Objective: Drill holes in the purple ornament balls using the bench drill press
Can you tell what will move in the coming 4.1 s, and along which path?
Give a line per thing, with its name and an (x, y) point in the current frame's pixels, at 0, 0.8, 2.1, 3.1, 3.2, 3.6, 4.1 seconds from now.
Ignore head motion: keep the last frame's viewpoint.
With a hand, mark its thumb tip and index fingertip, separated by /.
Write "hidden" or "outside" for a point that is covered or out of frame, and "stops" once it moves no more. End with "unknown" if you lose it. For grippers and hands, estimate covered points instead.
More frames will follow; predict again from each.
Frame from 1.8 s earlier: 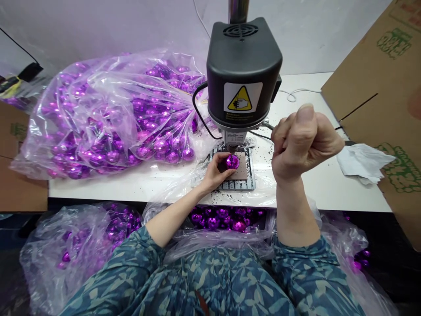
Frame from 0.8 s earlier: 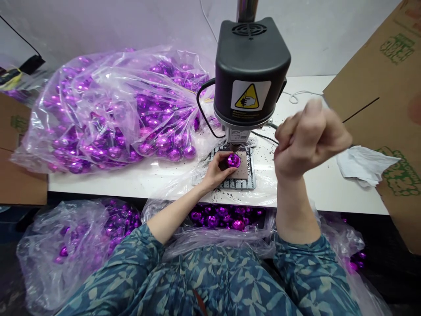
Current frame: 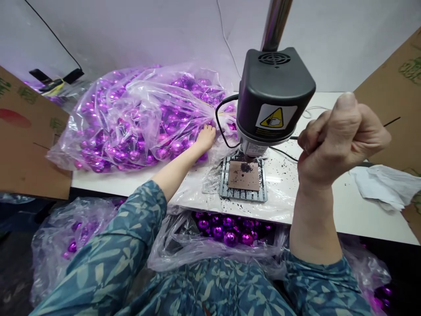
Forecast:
purple ornament ball: hidden (226, 162) (244, 172) hidden hidden hidden hidden
drill press feed lever: (295, 138) (296, 142) (292, 149) (296, 139) stops
left hand: (214, 137)/(218, 135) (225, 158)/(227, 154) (247, 180)/(244, 166) (239, 231)/(235, 220) (224, 182)/(227, 181) (213, 159)/(212, 154) (161, 130)/(156, 132)
right hand: (350, 95)/(316, 142) (350, 106)/(318, 147) (317, 157)/(313, 180) (343, 86)/(323, 132) (345, 87)/(322, 132) (350, 87)/(321, 135) (350, 93)/(321, 143)

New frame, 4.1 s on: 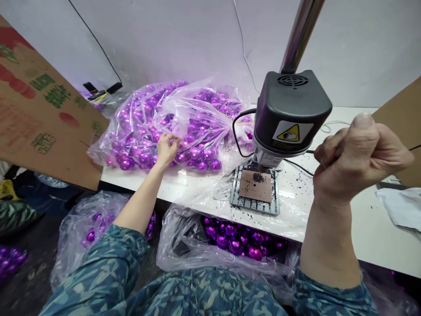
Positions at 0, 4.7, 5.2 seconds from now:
large clear plastic bag of purple balls: (168, 127) (178, 125) (181, 121)
left hand: (181, 137)/(176, 138) (158, 120)/(159, 117) unknown
right hand: (365, 115)/(337, 159) (351, 114)/(347, 160) (353, 114)/(346, 161)

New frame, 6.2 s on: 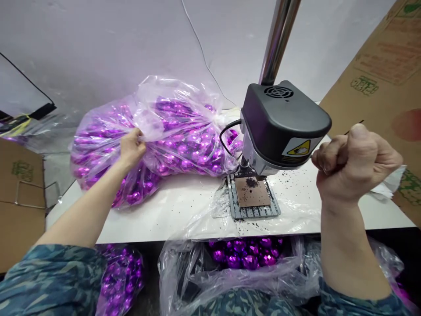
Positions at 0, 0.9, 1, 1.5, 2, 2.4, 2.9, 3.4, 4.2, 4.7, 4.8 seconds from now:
purple ornament ball: hidden hidden hidden hidden hidden hidden hidden hidden (236, 192) (244, 183) (246, 184)
large clear plastic bag of purple balls: (155, 140) (148, 147) (150, 149) (145, 150) stops
drill press feed lever: (312, 156) (313, 159) (314, 159) (315, 160) (314, 162) (317, 163) (315, 162) (317, 164) (315, 167) stops
left hand: (141, 143)/(145, 137) (203, 159)/(209, 148) (221, 174)/(227, 163) (197, 186)/(197, 188) (225, 181)/(235, 170) (214, 185)/(222, 177) (221, 172)/(223, 163) (227, 173)/(229, 170) (233, 182)/(233, 179) (245, 185)/(238, 176) (247, 187)/(241, 177)
right hand: (356, 125)/(350, 166) (355, 132)/(347, 170) (355, 132)/(347, 170) (357, 137)/(336, 171) (356, 137)/(339, 172) (354, 138)/(334, 171) (356, 139)/(334, 172) (356, 141)/(336, 174) (361, 143)/(335, 172) (363, 147)/(337, 173) (365, 148)/(340, 174)

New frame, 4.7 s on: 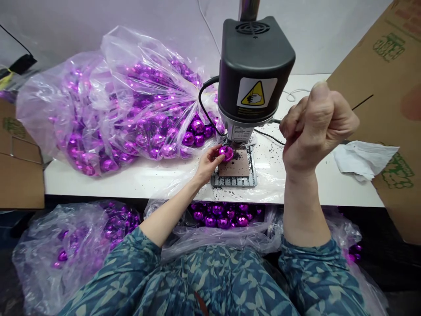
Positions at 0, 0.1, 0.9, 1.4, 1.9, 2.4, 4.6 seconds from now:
purple ornament ball: (226, 153) (228, 154) (235, 160) (234, 159) (235, 159) (234, 158) hidden
drill press feed lever: (277, 121) (277, 122) (276, 123) (275, 125) (273, 128) (274, 128) (279, 112)
left hand: (226, 155)/(222, 146) (228, 156)/(225, 147) (239, 167)/(233, 154) (239, 166)/(233, 153) (239, 165)/(232, 154) (237, 165)/(229, 155) (208, 241)/(210, 226)
right hand: (320, 86)/(298, 129) (321, 87)/(301, 130) (323, 87)/(303, 131) (315, 104)/(299, 145) (298, 131)/(301, 156) (298, 133)/(300, 158) (324, 26)/(319, 76)

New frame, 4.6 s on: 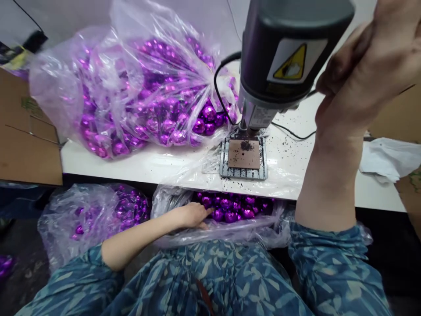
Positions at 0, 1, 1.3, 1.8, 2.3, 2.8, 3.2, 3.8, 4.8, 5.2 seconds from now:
purple ornament ball: hidden (214, 120) (226, 138) (232, 146) (243, 149) (245, 149) (246, 149) (246, 150) (246, 150) hidden
drill press feed lever: (313, 92) (317, 91) (318, 89) (320, 89) (322, 91) (321, 90) (320, 90) (306, 108) (310, 103) (312, 96)
left hand: (214, 228)/(216, 215) (222, 128)/(219, 118) (219, 127)/(225, 133) (236, 153)/(231, 138) (246, 158)/(245, 141) (249, 158)/(244, 141) (250, 158)/(245, 143) (249, 158)/(245, 142) (250, 157)/(244, 142) (232, 183)/(231, 177)
right hand: outside/(383, 39) outside/(366, 55) outside/(368, 51) unknown

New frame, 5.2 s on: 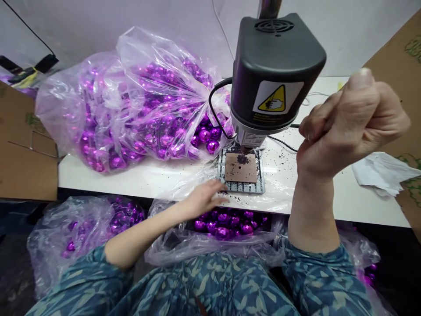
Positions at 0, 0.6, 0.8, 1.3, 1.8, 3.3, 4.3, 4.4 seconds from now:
purple ornament ball: (212, 147) (212, 143) (227, 159) (238, 160) (243, 164) (242, 164) hidden hidden
left hand: (228, 199)/(227, 192) (218, 149)/(215, 140) (224, 155)/(220, 150) (241, 167)/(233, 155) (246, 172)/(240, 158) (247, 171)/(238, 159) (216, 142)/(217, 138) (220, 148)/(222, 144)
right hand: (370, 63)/(326, 131) (372, 75)/(327, 132) (370, 81)/(327, 134) (372, 81)/(328, 135) (364, 89)/(326, 141) (365, 85)/(323, 135) (371, 58)/(332, 118) (374, 59)/(333, 118)

